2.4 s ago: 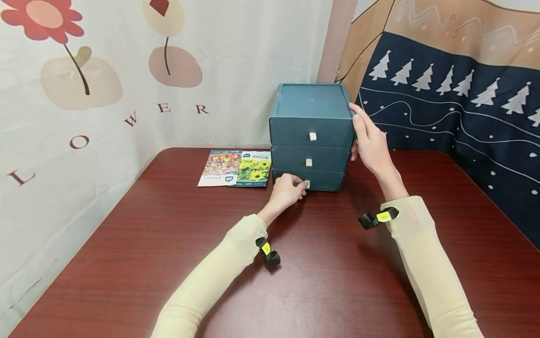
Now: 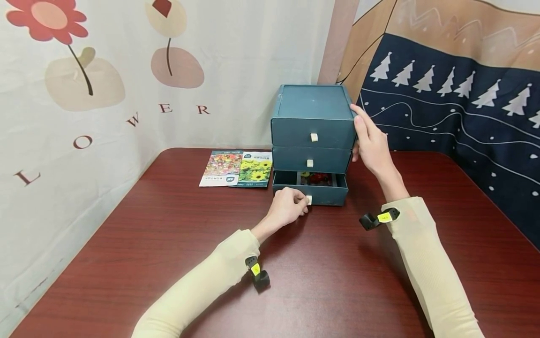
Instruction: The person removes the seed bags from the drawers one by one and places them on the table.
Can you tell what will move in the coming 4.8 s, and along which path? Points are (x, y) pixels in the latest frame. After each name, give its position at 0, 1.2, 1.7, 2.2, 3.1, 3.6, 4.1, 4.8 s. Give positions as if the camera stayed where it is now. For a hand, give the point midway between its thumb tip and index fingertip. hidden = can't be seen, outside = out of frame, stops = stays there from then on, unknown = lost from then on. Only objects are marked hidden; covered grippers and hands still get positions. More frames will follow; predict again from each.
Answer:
blue drawer with white pull tab: (310, 191) (310, 197) (311, 200) (311, 202) (312, 204) stops
left hand: (301, 202) (303, 212) (303, 216) (303, 219) (304, 226) (305, 228) (306, 232) (306, 235)

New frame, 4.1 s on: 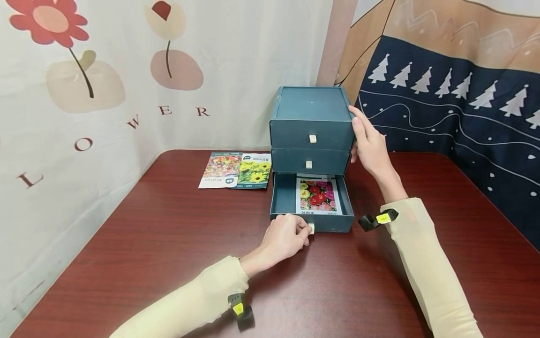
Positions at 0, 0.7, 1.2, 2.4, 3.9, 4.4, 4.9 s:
left hand: (305, 233) (305, 236) (305, 242) (305, 239) (300, 202) (302, 191) (302, 188)

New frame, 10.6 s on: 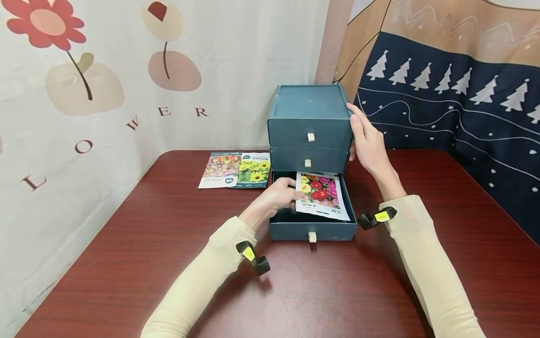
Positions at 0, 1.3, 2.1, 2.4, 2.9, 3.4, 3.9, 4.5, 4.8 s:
seed packet with red and pink flowers: (320, 193) (317, 200) (314, 201) (311, 199) (306, 197) (300, 194) (295, 192) (289, 191) (284, 190)
left hand: (296, 191) (294, 198) (291, 198) (289, 196) (282, 194) (277, 192) (271, 191) (265, 191) (263, 190)

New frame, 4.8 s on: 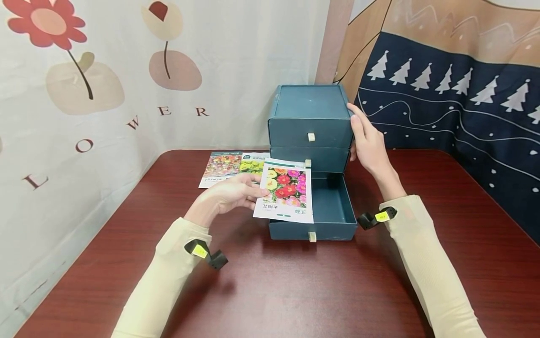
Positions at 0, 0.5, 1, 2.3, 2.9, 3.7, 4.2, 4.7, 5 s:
seed packet with red and pink flowers: (284, 190) (277, 187) (270, 185) (249, 177) (241, 173) (228, 164) (222, 156) (215, 152) (211, 151)
left hand: (263, 189) (255, 184) (247, 179) (225, 172) (218, 168) (205, 157) (197, 153) (190, 152) (186, 151)

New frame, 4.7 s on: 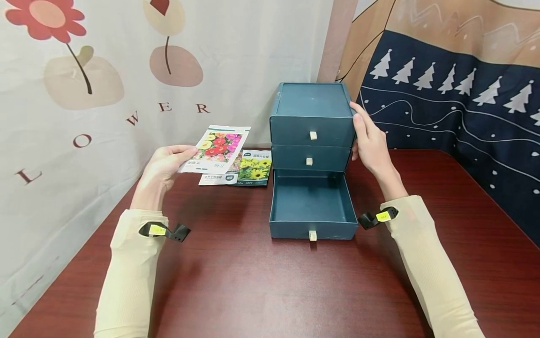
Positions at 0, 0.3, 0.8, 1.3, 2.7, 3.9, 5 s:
seed packet with red and pink flowers: (216, 149) (212, 148) (208, 149) (207, 153) (194, 166) stops
left hand: (190, 149) (187, 148) (184, 152) (181, 152) (169, 166) (168, 172) (162, 171)

